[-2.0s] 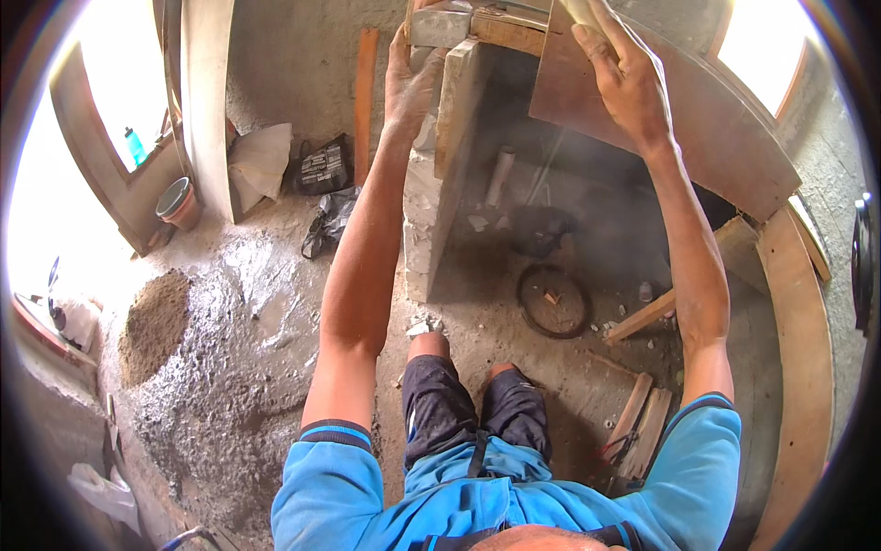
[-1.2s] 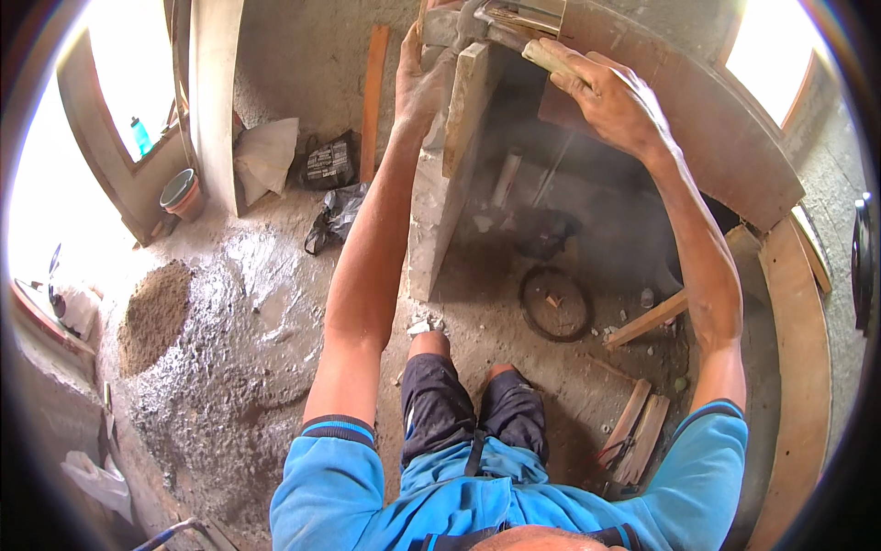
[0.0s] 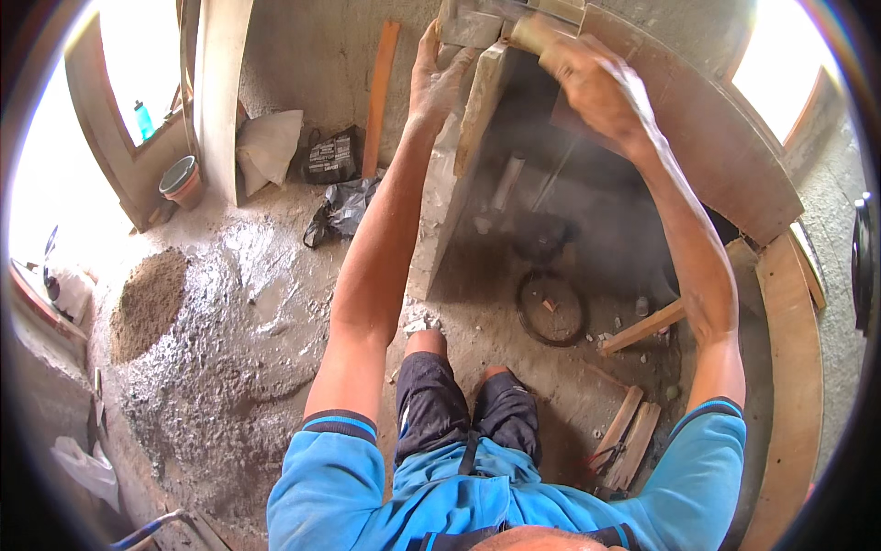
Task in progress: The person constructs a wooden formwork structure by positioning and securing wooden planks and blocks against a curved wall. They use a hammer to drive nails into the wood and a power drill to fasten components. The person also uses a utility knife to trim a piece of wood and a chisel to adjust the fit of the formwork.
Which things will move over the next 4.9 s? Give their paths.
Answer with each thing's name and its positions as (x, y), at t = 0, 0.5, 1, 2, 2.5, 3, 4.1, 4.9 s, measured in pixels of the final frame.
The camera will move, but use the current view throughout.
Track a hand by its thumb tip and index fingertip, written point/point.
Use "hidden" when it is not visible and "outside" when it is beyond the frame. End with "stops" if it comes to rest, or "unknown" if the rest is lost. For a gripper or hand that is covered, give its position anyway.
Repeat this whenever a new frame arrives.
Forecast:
claw hammer with pale handle: (527, 30) (569, 5) (517, 34) (526, 34) (691, 298) (568, 412) (585, 401) (585, 401)
small rectangular plywood piece: hidden hidden hidden hidden hidden (513, 412) (534, 363) (501, 34)
left hand: (474, 52)/(447, 19) (475, 50)/(443, 19) (475, 50)/(441, 21) (459, 62)/(435, 20) (429, 81)/(425, 61) (404, 130)/(406, 120) (548, 353)/(537, 342) outside/(442, 0)
right hand: (549, 48)/(541, 15) (561, 24)/outside (549, 64)/(539, 30) (561, 69)/(549, 38) (695, 300)/(676, 297) (565, 409)/(570, 413) (572, 356)/(566, 355) (598, 28)/(585, 15)

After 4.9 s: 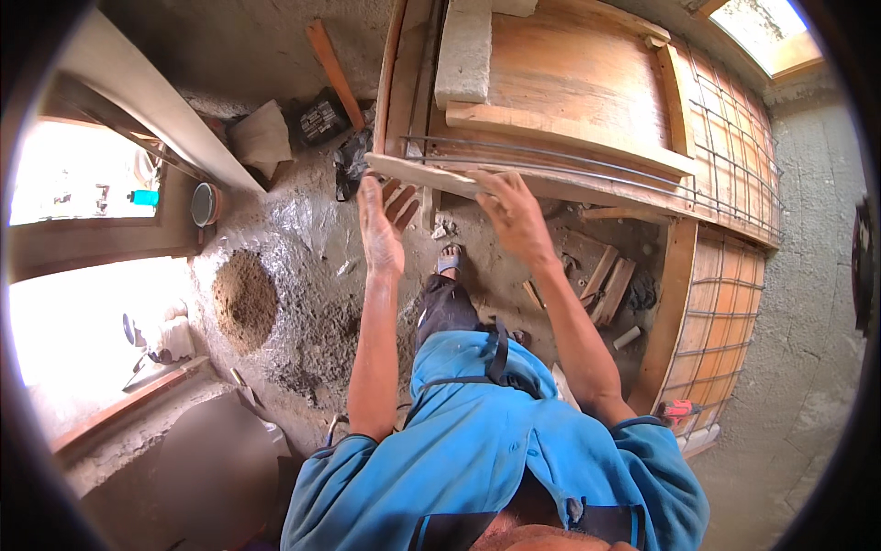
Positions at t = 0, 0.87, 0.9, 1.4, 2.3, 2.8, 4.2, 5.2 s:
small rectangular plywood piece: (424, 175) (423, 197) (423, 197) (426, 199) (425, 202) (425, 202) (428, 197) (429, 210)
left hand: (368, 187)/(376, 175) (375, 186)/(375, 184) (376, 186)/(375, 184) (376, 188)/(377, 186) (384, 190)/(385, 189) (394, 187)/(400, 187) (381, 185)/(381, 180) (375, 206)/(373, 186)
right hand: (480, 205)/(475, 178) (466, 200)/(479, 196) (466, 200)/(479, 197) (477, 186)/(477, 185) (484, 190)/(488, 192) (481, 196)/(496, 196) (473, 188)/(477, 193) (476, 198)/(480, 197)

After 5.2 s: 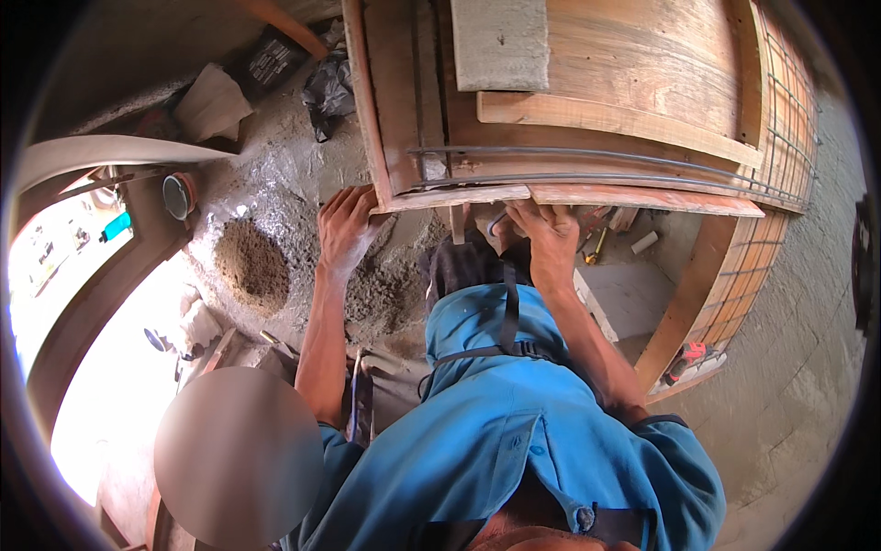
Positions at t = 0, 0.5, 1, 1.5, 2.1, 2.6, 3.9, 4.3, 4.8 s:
small rectangular plywood piece: (452, 198) (454, 196) (452, 195) (452, 194) (445, 172) (450, 175) (453, 197) stops
left hand: (384, 210)/(376, 193) (384, 210)/(378, 193) (386, 208)/(378, 189) (385, 205)/(378, 185) (400, 188)/(378, 175) (411, 178)/(386, 168) (411, 211)/(416, 188) (403, 212)/(410, 186) (402, 209)/(417, 178)
right hand: (520, 202)/(521, 190) (525, 200)/(526, 189) (526, 204)/(526, 191) (525, 210)/(526, 199) (545, 226)/(550, 213) (527, 203)/(528, 166) (535, 214)/(559, 203) (532, 211)/(544, 211) (530, 208)/(544, 202)

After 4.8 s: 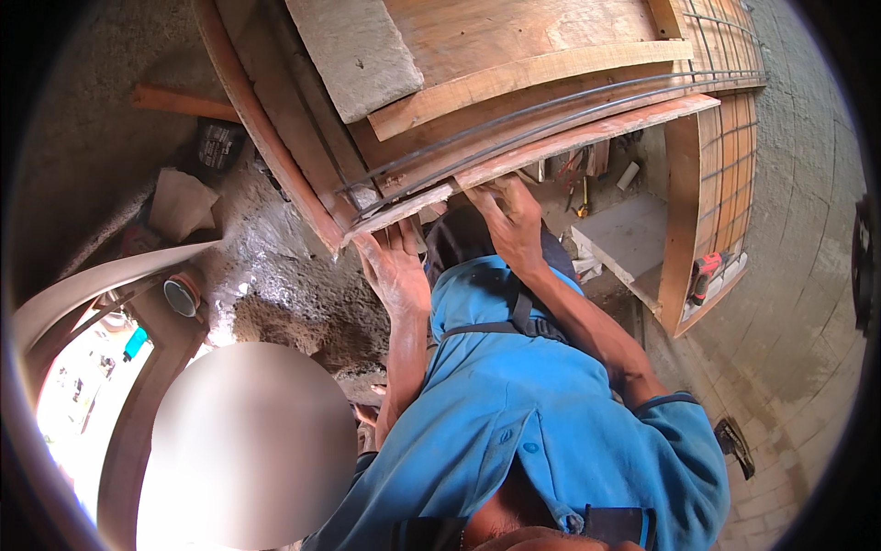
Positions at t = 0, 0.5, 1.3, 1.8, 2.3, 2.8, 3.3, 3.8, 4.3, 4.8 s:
small rectangular plywood piece: (399, 212) (440, 266) (649, 310) (647, 318) (627, 295) (561, 343) (540, 296) (521, 256) (519, 280) (550, 337)
red-handled pincers: (573, 165) (573, 165) (573, 165) (573, 165) (573, 165) (573, 165) (573, 165) (572, 186) (571, 215) (622, 312)
left hand: (355, 242)/(364, 208) (384, 290)/(393, 238) (663, 299)/(658, 284) (664, 314)/(662, 301) (643, 281)/(639, 270) (560, 331)/(555, 313) (527, 282)/(533, 273) (519, 245)/(522, 245) (519, 267)/(512, 261) (571, 328)/(560, 307)
right hand: (473, 195)/(485, 184) (507, 255)/(509, 237) (654, 323)/(640, 311) (639, 329)/(633, 318) (656, 350)/(646, 348) (596, 323)/(594, 328) (555, 251)/(553, 253) (559, 167)/(568, 168) (571, 213)/(570, 215) (630, 329)/(619, 313)

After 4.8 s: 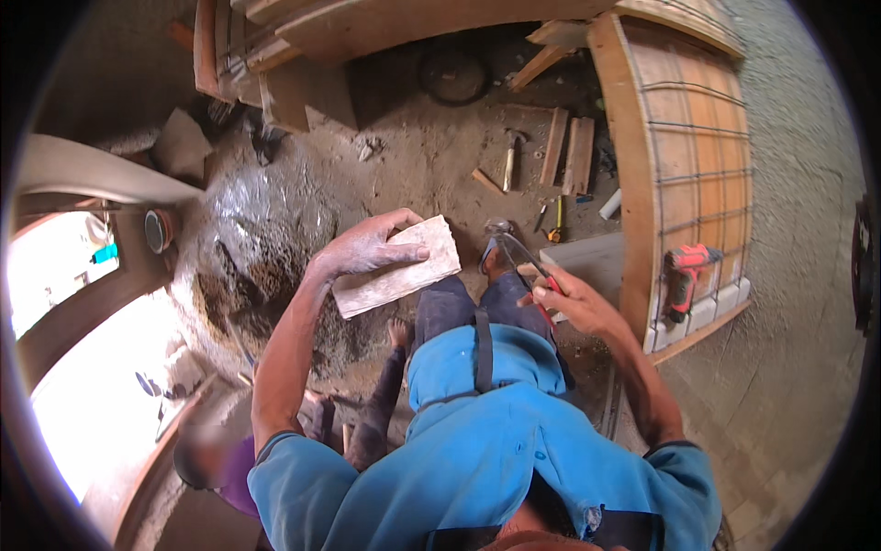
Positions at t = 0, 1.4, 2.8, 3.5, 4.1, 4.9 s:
small rectangular plywood piece: (398, 267) (422, 355) (393, 320) (385, 338) (373, 293) (383, 301)
red-handled pincers: (530, 271) (527, 339) (504, 302) (496, 327) (504, 287) (533, 276)
left hand: (426, 256)/(423, 234) (461, 362)/(453, 331) (433, 325)/(429, 289) (427, 348)/(429, 322) (401, 276)/(394, 255) (421, 294)/(408, 260)
right hand: (538, 293)/(525, 272) (541, 346)/(561, 338) (520, 315)/(500, 282) (514, 329)/(497, 311) (523, 304)/(503, 270) (541, 297)/(521, 281)

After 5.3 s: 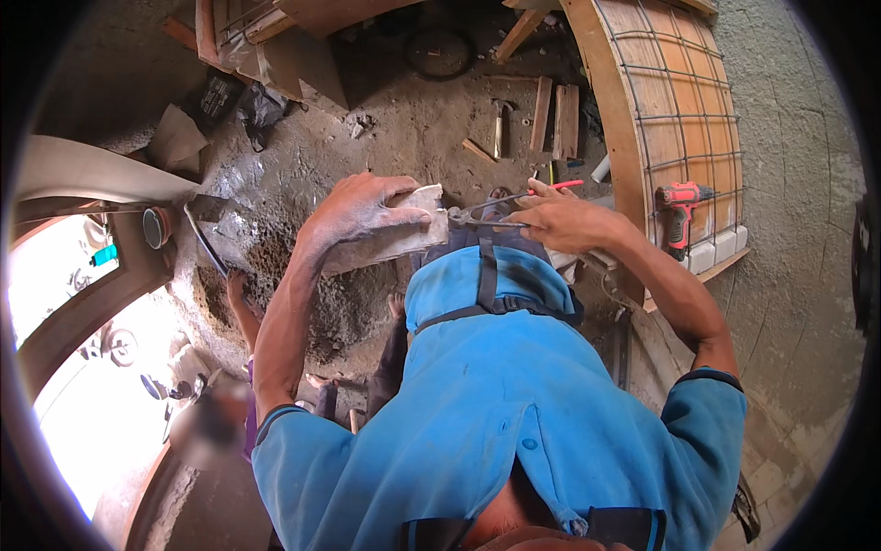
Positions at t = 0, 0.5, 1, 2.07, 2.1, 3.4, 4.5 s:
small rectangular plywood piece: (385, 230) (393, 238) (405, 246) (393, 261) (394, 263) (381, 277) (385, 247)
red-handled pincers: (507, 207) (498, 221) (498, 238) (496, 235) (497, 237) (491, 264) (524, 188)
left hand: (425, 221)/(411, 196) (434, 230)/(426, 203) (430, 235)/(442, 220) (433, 262)/(431, 233) (434, 264)/(431, 236) (416, 263)/(430, 272) (419, 211)/(419, 205)
right hand: (526, 237)/(511, 222) (523, 242)/(513, 220) (499, 254)/(501, 248) (506, 249)/(479, 226) (507, 252)/(480, 229) (480, 283)/(480, 277) (503, 182)/(495, 160)

